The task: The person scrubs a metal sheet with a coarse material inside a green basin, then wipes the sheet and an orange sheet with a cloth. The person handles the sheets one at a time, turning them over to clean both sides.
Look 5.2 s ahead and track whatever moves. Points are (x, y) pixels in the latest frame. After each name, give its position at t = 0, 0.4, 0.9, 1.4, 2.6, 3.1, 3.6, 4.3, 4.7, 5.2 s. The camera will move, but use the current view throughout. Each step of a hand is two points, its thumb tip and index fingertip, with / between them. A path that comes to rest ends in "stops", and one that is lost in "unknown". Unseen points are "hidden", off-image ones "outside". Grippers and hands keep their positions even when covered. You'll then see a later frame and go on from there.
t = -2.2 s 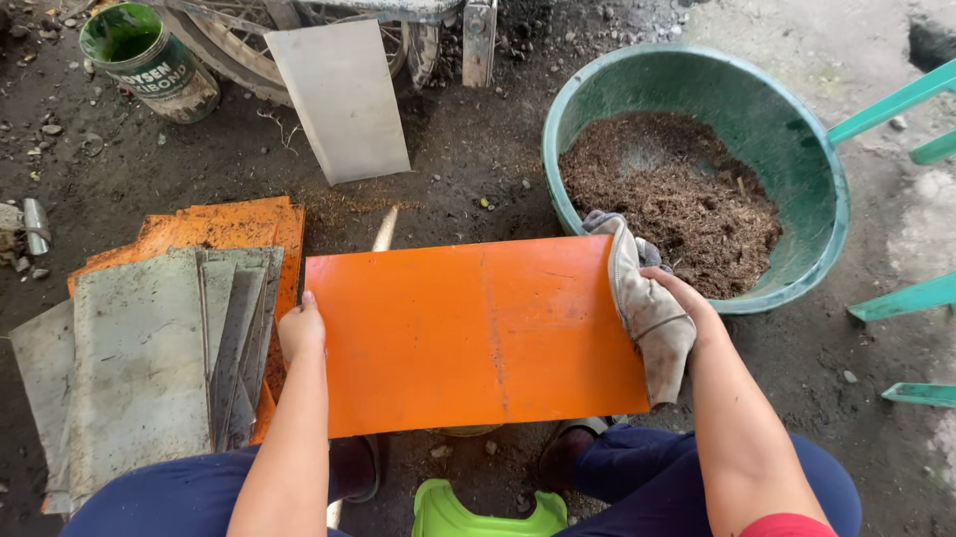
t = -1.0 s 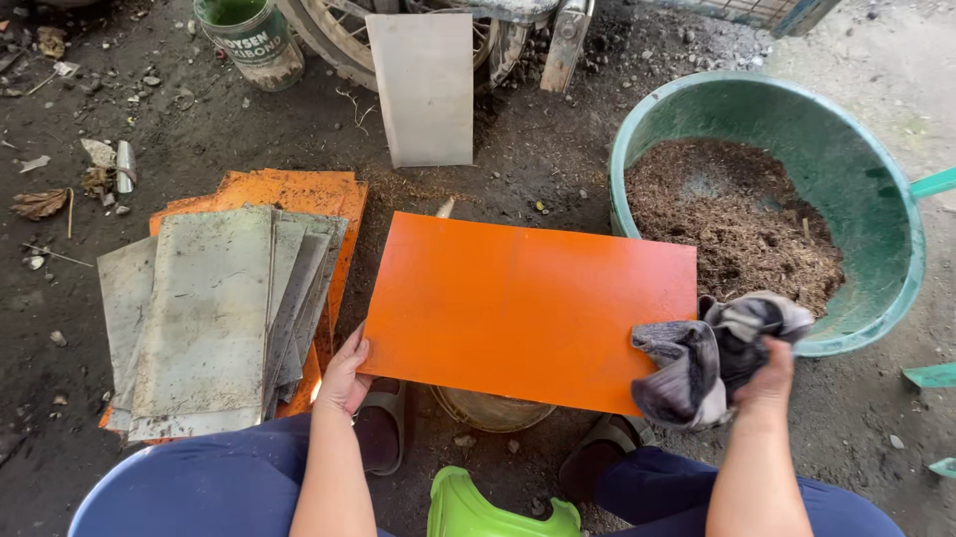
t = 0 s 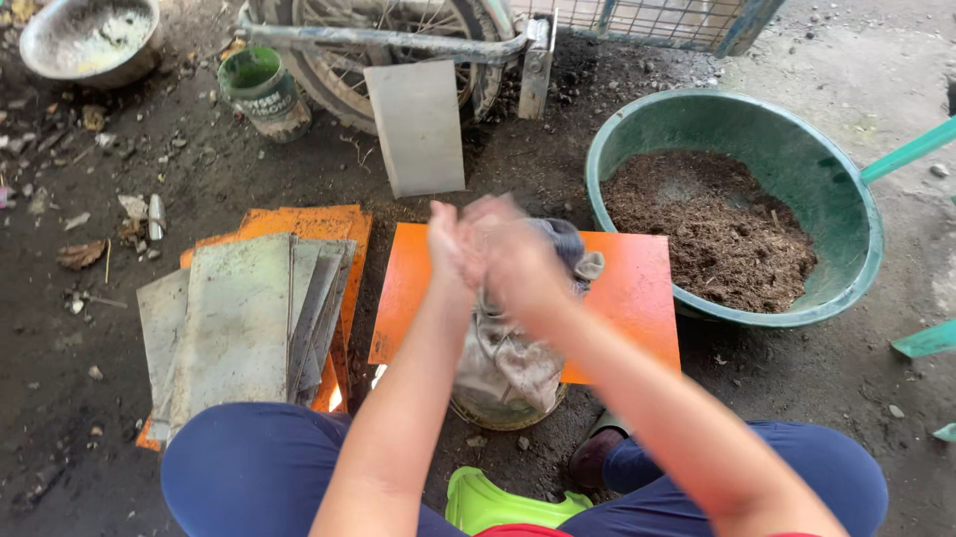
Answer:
crumpled grey and blue cloth: (515, 331) (515, 331) (515, 331) (522, 197) (445, 316) (788, 324) (459, 307) (789, 261) (588, 286) (434, 325)
left hand: (434, 209)/(454, 212) (535, 227)/(539, 180) (429, 312)/(404, 288) (434, 238)/(434, 217) (374, 328)/(380, 339) (371, 321)/(371, 323) (371, 330)/(369, 334) (354, 327)/(360, 318) (334, 365)/(356, 347) (320, 377)/(355, 341)
right hand: (492, 260)/(472, 257) (579, 192)/(552, 207) (497, 298)/(515, 218) (580, 200)/(569, 155) (430, 382)/(433, 352) (783, 316)/(821, 292) (439, 346)/(421, 332) (796, 266)/(798, 247) (562, 312)/(562, 272) (441, 376)/(423, 366)

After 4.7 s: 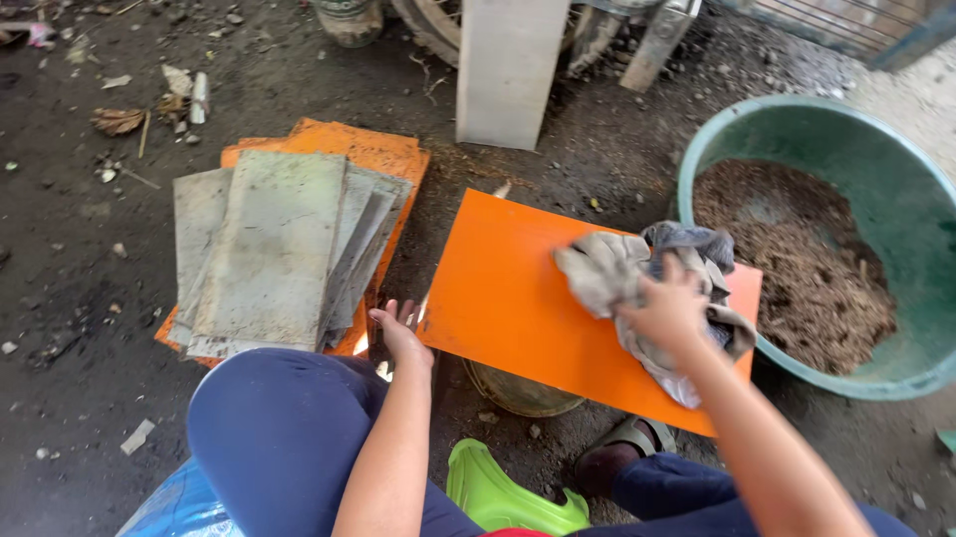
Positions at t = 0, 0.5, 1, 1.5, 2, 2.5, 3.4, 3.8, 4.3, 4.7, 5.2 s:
crumpled grey and blue cloth: (665, 298) (481, 294) (606, 271) (475, 285) (584, 283) (483, 291) (930, 400) (584, 308) outside (550, 285) (830, 344)
left hand: (366, 306)/(389, 290) (349, 314)/(388, 283) (323, 282)/(339, 261) (411, 228)/(411, 217) (426, 268)/(425, 263) (415, 274)/(423, 268) (436, 244)/(424, 258) (418, 263)/(411, 281) (405, 260)/(402, 263) (416, 271)/(411, 269) (421, 273)/(419, 272)
right hand: (619, 313)/(629, 270) (476, 347)/(460, 332) (588, 264)/(571, 232) (431, 326)/(422, 314) (547, 294)/(544, 274) (422, 330)/(420, 319) (870, 385)/(884, 342) (533, 326)/(525, 309) (946, 330)/outside (477, 344)/(476, 309) (810, 335)/(842, 313)

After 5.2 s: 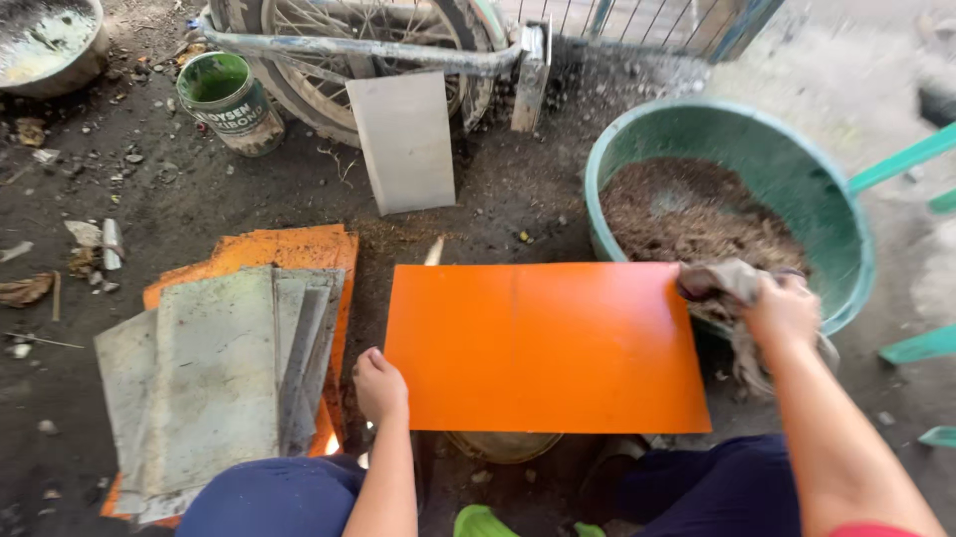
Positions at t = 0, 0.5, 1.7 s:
orange rectangular sheet: (544, 346) (532, 342) (589, 273)
crumpled grey and blue cloth: (747, 310) (850, 334) (667, 410)
left hand: (375, 353)/(373, 352) (371, 346)/(369, 347) (392, 329)/(399, 329)
right hand: (736, 303)/(754, 276) (850, 303)/(879, 263) (724, 214)/(747, 234)

